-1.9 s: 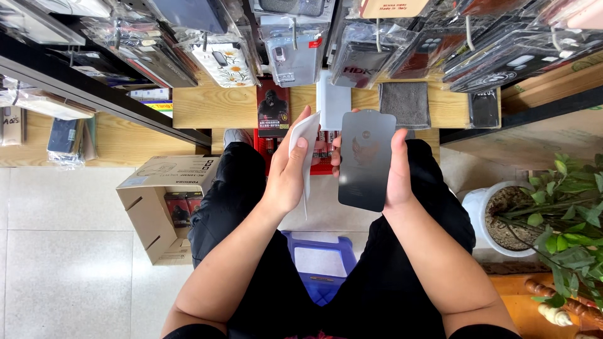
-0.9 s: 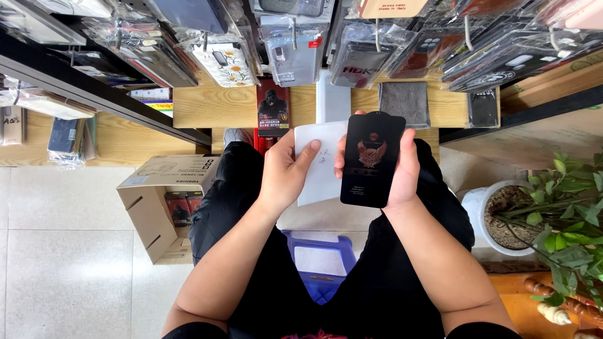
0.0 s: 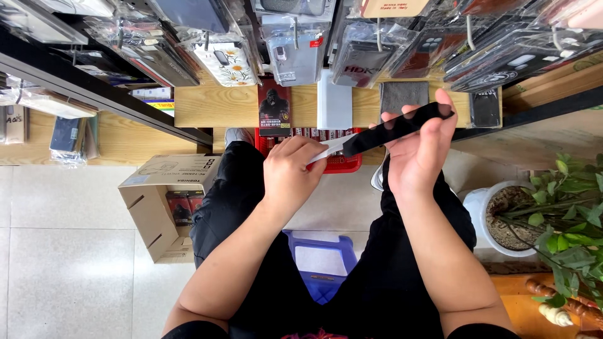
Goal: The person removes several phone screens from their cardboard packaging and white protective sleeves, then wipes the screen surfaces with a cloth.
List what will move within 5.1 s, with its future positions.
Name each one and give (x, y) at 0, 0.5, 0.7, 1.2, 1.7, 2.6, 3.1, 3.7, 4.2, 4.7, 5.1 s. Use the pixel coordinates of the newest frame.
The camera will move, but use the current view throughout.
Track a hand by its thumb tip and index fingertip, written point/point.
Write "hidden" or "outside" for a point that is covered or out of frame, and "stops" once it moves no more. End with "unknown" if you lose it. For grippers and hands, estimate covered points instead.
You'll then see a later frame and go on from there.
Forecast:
black phone screen glass: (396, 129) (350, 130) (350, 131) (351, 138) hidden hidden hidden hidden hidden hidden hidden
white sleeve with handwriting: (325, 152) (332, 172) (332, 178) (333, 184) (331, 183) (309, 157) (333, 172) (327, 187) (293, 150) (289, 140) (274, 114)
left hand: (323, 151)/(327, 149) (337, 155)/(337, 153) (343, 154)/(344, 157) (342, 160)/(342, 162) (343, 159)/(341, 161) (291, 126)/(293, 139) (330, 150)/(317, 163) (329, 146)/(324, 157) (257, 102)/(274, 121) (280, 136)/(270, 113) (265, 111)/(265, 102)
right hand: (431, 119)/(435, 96) (388, 137)/(363, 111) (392, 141)/(364, 114) (389, 138)/(356, 126) (378, 143)/(343, 150) (299, 190)/(294, 198) (339, 143)/(336, 162) (347, 139)/(346, 148) (301, 182)/(301, 197) (304, 168)/(303, 181) (316, 149)/(315, 154)

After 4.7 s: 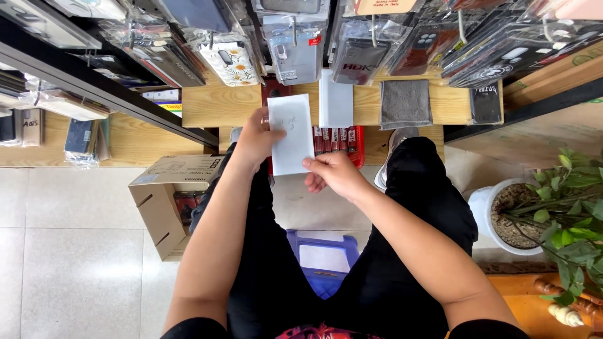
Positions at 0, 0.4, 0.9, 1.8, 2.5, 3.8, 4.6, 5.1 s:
white sleeve with handwriting: (291, 135) (277, 112) (278, 101) (280, 93) (270, 91) stops
plain white sleeve: (336, 100) (336, 100) (337, 97) (319, 124) (309, 120) (341, 184) (353, 200) (331, 216)
black phone screen glass: hidden hidden hidden hidden hidden (360, 144) (390, 125) (335, 170)
left hand: (283, 131)/(272, 110) (269, 109)/(269, 101) (287, 112)/(272, 98) (295, 105)/(284, 99) (290, 96)/(349, 98) (338, 152)/(382, 181) (337, 153)/(393, 174) (317, 135)/(362, 149)
right hand: (305, 161)/(304, 174) (317, 144)/(317, 150) (334, 114)/(356, 103) (322, 143)/(321, 145) (319, 153)/(317, 159) (389, 145)/(344, 123) (429, 85)/(398, 72) (360, 113)/(334, 114)

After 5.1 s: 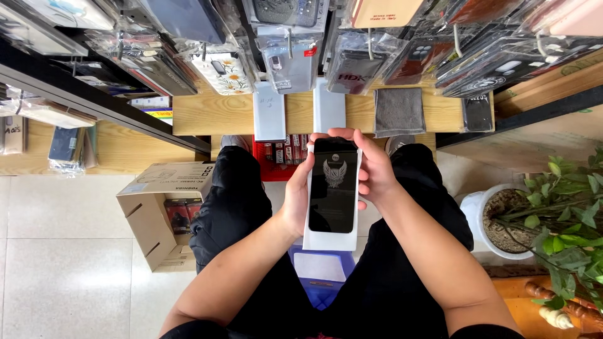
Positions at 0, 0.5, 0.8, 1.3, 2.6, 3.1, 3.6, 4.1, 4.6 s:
plain white sleeve: (331, 239) (321, 229) (311, 224) (286, 212) (285, 137) (300, 148) (301, 217) (307, 153) (302, 149)
black phone screen glass: (333, 186) (320, 179) (311, 174) (291, 155) (308, 171) (323, 183) (300, 163) (323, 188) (323, 182)
left hand: (314, 150)/(359, 164) (297, 138)/(341, 147) (286, 133)/(321, 132) (262, 123)/(302, 110) (288, 132)/(330, 134) (302, 138)/(343, 141) (277, 127)/(325, 129) (318, 154)/(340, 152) (316, 151)/(338, 148)
right hand: (358, 127)/(331, 128) (344, 163)/(329, 126) (324, 190)/(304, 150) (307, 245)/(277, 210) (318, 202)/(295, 165) (350, 172)/(339, 117) (303, 225)/(277, 189) (330, 185)/(315, 139) (337, 173)/(331, 121)

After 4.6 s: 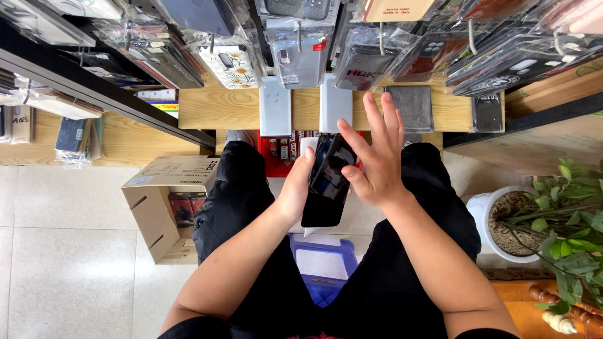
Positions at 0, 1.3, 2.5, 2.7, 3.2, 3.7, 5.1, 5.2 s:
plain white sleeve: (308, 147) (312, 212) (295, 183) (296, 185) (295, 189) (294, 190) (317, 160) (319, 160)
black phone screen glass: (329, 181) (309, 160) (287, 139) (284, 138) (277, 140) (276, 141) (327, 166) (330, 169)
left hand: (322, 150)/(345, 147) (285, 125)/(310, 122) (249, 115)/(265, 94) (237, 115)/(261, 94) (232, 116)/(260, 92) (226, 114)/(272, 94) (347, 185)/(337, 125) (351, 186)/(340, 129)
right hand: (344, 172)/(339, 120) (342, 205)/(322, 146) (318, 228)/(295, 186) (326, 217)/(307, 174) (330, 217)/(315, 171) (329, 223)/(312, 178) (349, 205)/(330, 162) (353, 199)/(336, 154)

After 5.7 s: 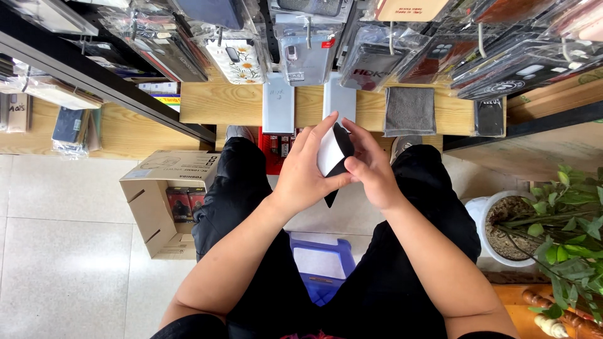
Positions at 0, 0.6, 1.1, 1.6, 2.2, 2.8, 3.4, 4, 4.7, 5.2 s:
plain white sleeve: (330, 153) (310, 164) (315, 164) (315, 164) (316, 163) (323, 159) (327, 146) (331, 154) (336, 176) (337, 177)
black phone screen glass: (343, 155) (373, 162) (373, 163) (373, 161) (372, 161) (370, 163) (402, 137) (391, 136) (348, 138) hidden
left hand: (360, 180)/(335, 112) (317, 142)/(313, 107) (320, 140)/(324, 107) (314, 137)/(320, 110) (311, 135)/(318, 111) (321, 135)/(323, 144) (325, 145)/(329, 140) (335, 153)/(341, 148) (347, 150)/(345, 153) (348, 151)/(346, 152)
right hand: (347, 160)/(348, 120) (416, 135)/(356, 121) (418, 135)/(345, 139) (412, 134)/(351, 133) (411, 128)/(350, 135) (407, 140)/(354, 124) (451, 136)/(465, 98) (409, 138)/(421, 110) (350, 160)/(353, 135) (345, 162)/(350, 141)

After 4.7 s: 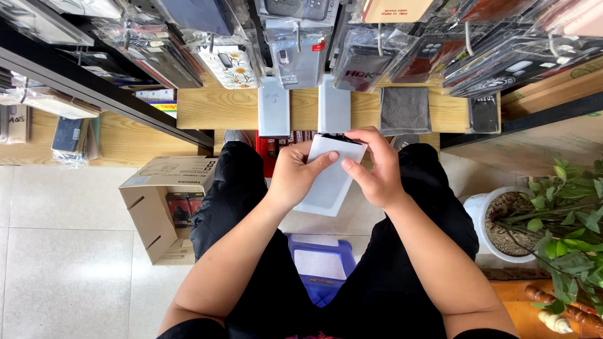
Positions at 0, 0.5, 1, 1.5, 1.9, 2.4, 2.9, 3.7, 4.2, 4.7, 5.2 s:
plain white sleeve: (330, 176) (330, 177) (326, 171) (306, 166) (319, 148) (341, 173) (333, 189) (287, 145) (309, 133) (281, 118) (277, 109)
left hand: (340, 150)/(339, 153) (341, 151)/(340, 152) (326, 141)/(324, 145) (262, 110)/(281, 108) (310, 133)/(303, 149) (342, 156)/(325, 168) (332, 148)/(329, 161) (244, 99)/(263, 117) (301, 139)/(299, 132) (272, 117)/(264, 107) (261, 114)/(257, 106)
right hand: (343, 160)/(346, 135) (338, 162)/(342, 141) (329, 165)/(329, 141) (302, 199)/(295, 202) (314, 185)/(305, 182) (366, 133)/(356, 142) (349, 142)/(348, 158) (310, 177)/(308, 191) (323, 167)/(323, 177) (332, 162)/(331, 165) (340, 128)/(352, 121)

